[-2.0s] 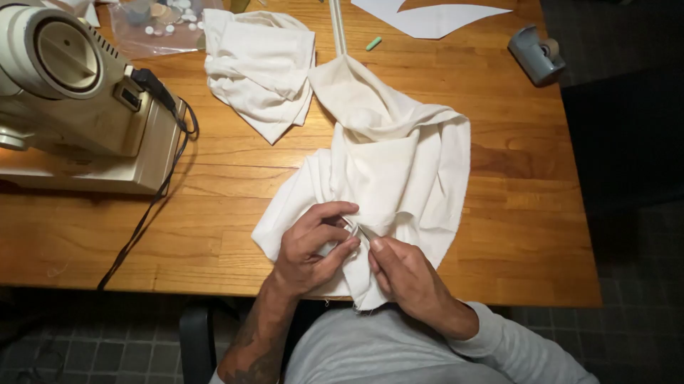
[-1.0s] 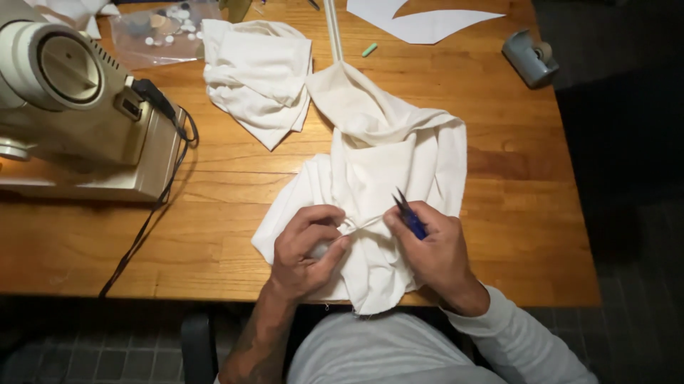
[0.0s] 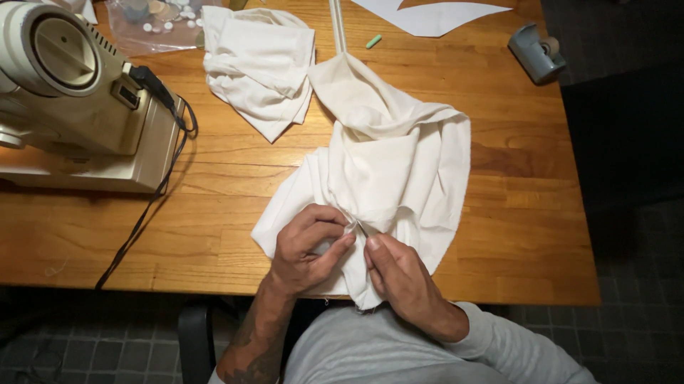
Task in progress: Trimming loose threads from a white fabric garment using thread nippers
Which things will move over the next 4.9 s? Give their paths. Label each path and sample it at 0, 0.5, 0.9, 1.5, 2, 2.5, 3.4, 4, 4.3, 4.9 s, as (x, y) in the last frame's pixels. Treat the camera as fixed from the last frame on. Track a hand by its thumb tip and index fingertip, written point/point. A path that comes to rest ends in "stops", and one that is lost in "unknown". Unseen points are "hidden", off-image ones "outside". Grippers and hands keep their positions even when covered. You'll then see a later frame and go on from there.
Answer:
blue-handled thread nippers: (368, 237) (370, 237) (400, 234) (430, 194) (445, 230) (376, 232) (377, 233) (404, 240) (408, 201) (470, 227)
left hand: (351, 235)/(345, 233) (351, 235)/(346, 234) (353, 235)/(343, 236) (355, 207)/(343, 211) (364, 226)/(352, 234) (365, 227)/(355, 235) (363, 227)/(353, 237) (362, 227)/(344, 240) (375, 223)/(354, 216) (372, 219)/(362, 229)
right hand: (371, 237)/(374, 271) (374, 238)/(379, 270) (394, 244)/(395, 246) (402, 190)/(408, 193) (429, 228)/(439, 257) (378, 236)/(391, 271) (379, 235)/(392, 269) (390, 246)/(410, 263) (383, 210)/(387, 202) (457, 234)/(440, 249)

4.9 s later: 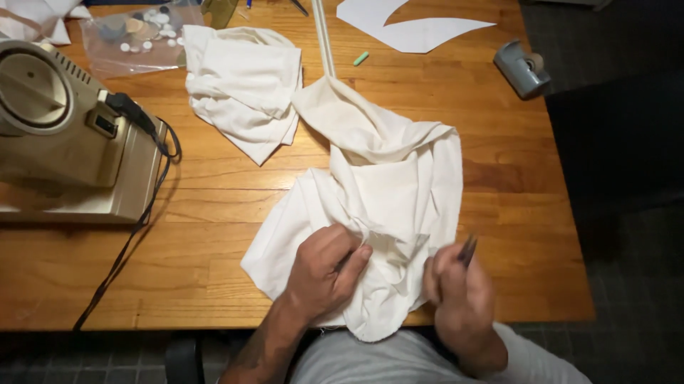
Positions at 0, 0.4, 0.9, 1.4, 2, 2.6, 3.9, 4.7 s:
blue-handled thread nippers: (467, 253) (381, 256) (380, 256) (405, 243) (435, 227) (377, 264) (379, 256) (395, 226)
left hand: (366, 247)/(356, 257) (363, 246)/(350, 260) (364, 248)/(352, 261) (364, 249)/(347, 262) (367, 258)/(351, 269) (367, 263)/(346, 278) (367, 263)/(347, 274) (379, 243)/(361, 244)
right hand: (454, 261)/(437, 275) (385, 254)/(392, 290) (385, 251)/(389, 288) (402, 254)/(410, 292) (412, 228)/(417, 232) (377, 268)/(396, 304) (382, 259)/(394, 296) (378, 238)/(383, 233)

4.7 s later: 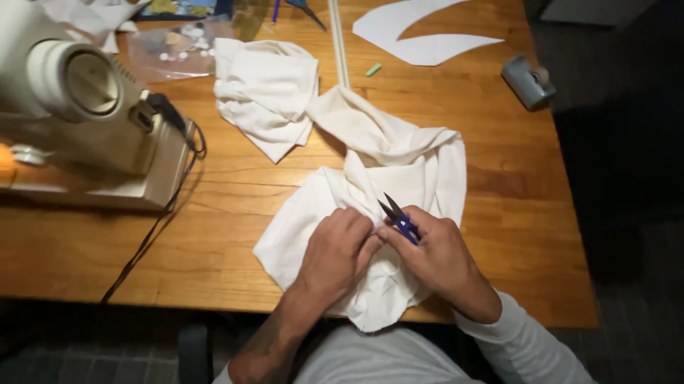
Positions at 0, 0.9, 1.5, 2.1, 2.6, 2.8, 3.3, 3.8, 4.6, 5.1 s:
blue-handled thread nippers: (401, 221) (417, 217) (411, 269) (387, 275) (387, 272) (387, 271) (388, 271) (386, 269) (418, 246) (405, 267)
left hand: (385, 235)/(368, 236) (363, 244)/(343, 240) (379, 251)/(369, 249) (376, 261)/(369, 265) (374, 255)/(366, 258) (376, 255)/(367, 260) (375, 254)/(369, 257) (375, 255)/(369, 258) (369, 254)/(363, 256) (375, 255)/(370, 257)
right hand: (384, 232)/(389, 227) (395, 220)/(396, 223) (409, 277)/(415, 298) (388, 280)/(392, 316) (391, 280)/(392, 316) (393, 279)/(392, 314) (392, 279)/(394, 314) (393, 275)/(396, 311) (392, 250)/(400, 251) (408, 278)/(409, 315)

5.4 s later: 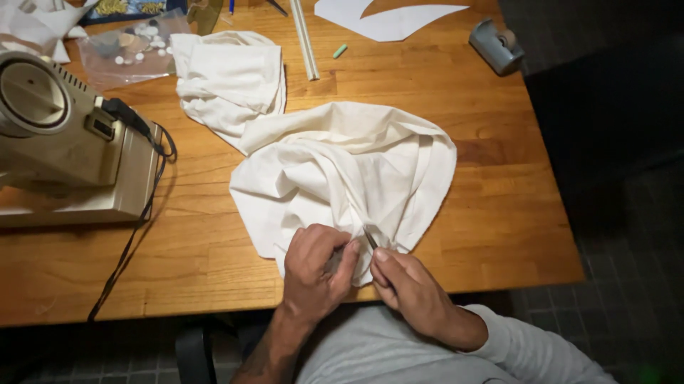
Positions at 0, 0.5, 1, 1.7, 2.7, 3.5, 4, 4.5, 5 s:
blue-handled thread nippers: (375, 246) (375, 244) (371, 241) (369, 244) (421, 196) (377, 242) (370, 243) (369, 238) (393, 210)
left hand: (355, 241)/(350, 244) (354, 241)/(349, 243) (358, 242)/(351, 248) (356, 242)/(349, 248) (351, 215)/(343, 222) (361, 241)/(352, 250) (357, 243)/(349, 250) (357, 241)/(350, 250) (363, 234)/(349, 233)
right hand: (376, 250)/(390, 283) (378, 249)/(390, 282) (374, 248)/(387, 279) (371, 250)/(386, 281) (392, 196)/(393, 196) (378, 251)/(394, 283) (371, 253)/(386, 277) (371, 247)/(389, 275) (370, 222)/(375, 221)

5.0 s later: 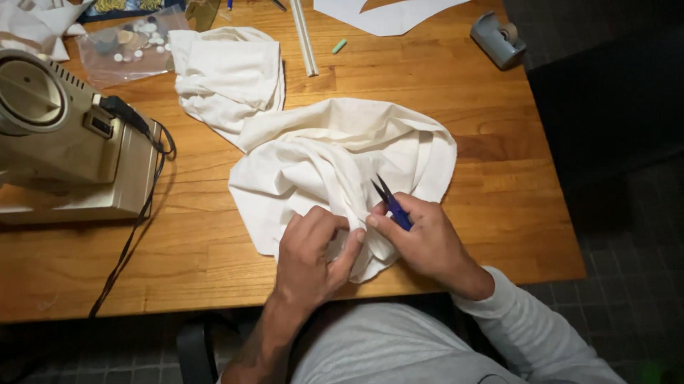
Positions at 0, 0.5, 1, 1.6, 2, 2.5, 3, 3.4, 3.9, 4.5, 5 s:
large white fabric garment: (343, 179) (344, 178) (345, 177) (345, 179) (345, 178) (350, 177) (330, 172) (316, 144) (319, 149) (318, 155) (325, 158)
blue-handled thread nippers: (393, 206) (431, 185) (405, 235) (377, 233) (375, 235) (431, 204) (406, 182) (401, 194) (395, 227) (373, 274) (363, 271)
left hand: (363, 230)/(349, 230) (364, 225)/(355, 230) (364, 232)/(358, 237) (363, 238)/(357, 245) (363, 239)/(357, 244) (334, 213)/(330, 204) (229, 114)/(225, 121) (259, 137)/(256, 111) (361, 210)/(355, 209) (348, 216)/(351, 216) (356, 228)/(358, 227)
right hand: (370, 218)/(375, 217) (404, 195)/(404, 194) (399, 245)/(410, 269) (375, 244)/(395, 268) (376, 245)/(399, 268) (418, 204)/(409, 203) (387, 182)/(387, 182) (384, 189)/(390, 210) (378, 226)/(383, 237) (372, 259)/(356, 274) (359, 255)/(353, 271)

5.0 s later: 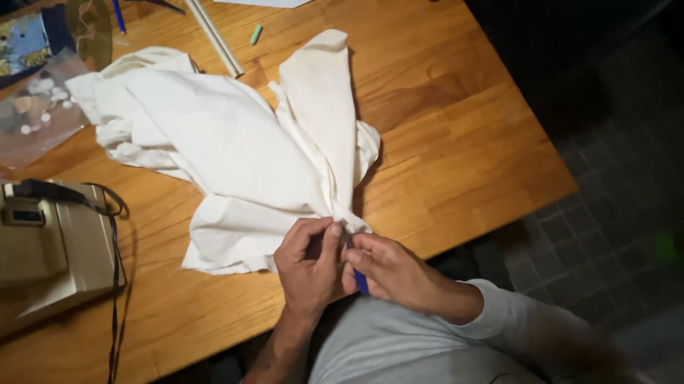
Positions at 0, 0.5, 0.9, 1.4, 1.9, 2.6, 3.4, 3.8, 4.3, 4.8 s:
blue-handled thread nippers: (356, 265) (362, 258) (362, 258) (361, 258) (364, 259) (382, 223) (381, 269) (376, 255) stops
left hand: (333, 226)/(336, 222) (338, 224)/(337, 218) (339, 224)/(338, 217) (336, 225)/(337, 220) (335, 224)/(337, 221) (340, 223)/(340, 219) (348, 225)/(348, 224) stops
right hand: (346, 251)/(347, 267) (352, 246)/(352, 258) (353, 247)/(351, 259) (353, 246)/(352, 262) (354, 247)/(353, 264) (358, 228)/(359, 207) (376, 273)/(365, 282) (365, 244)/(360, 259) (364, 244)/(361, 261) (364, 243)/(369, 262)

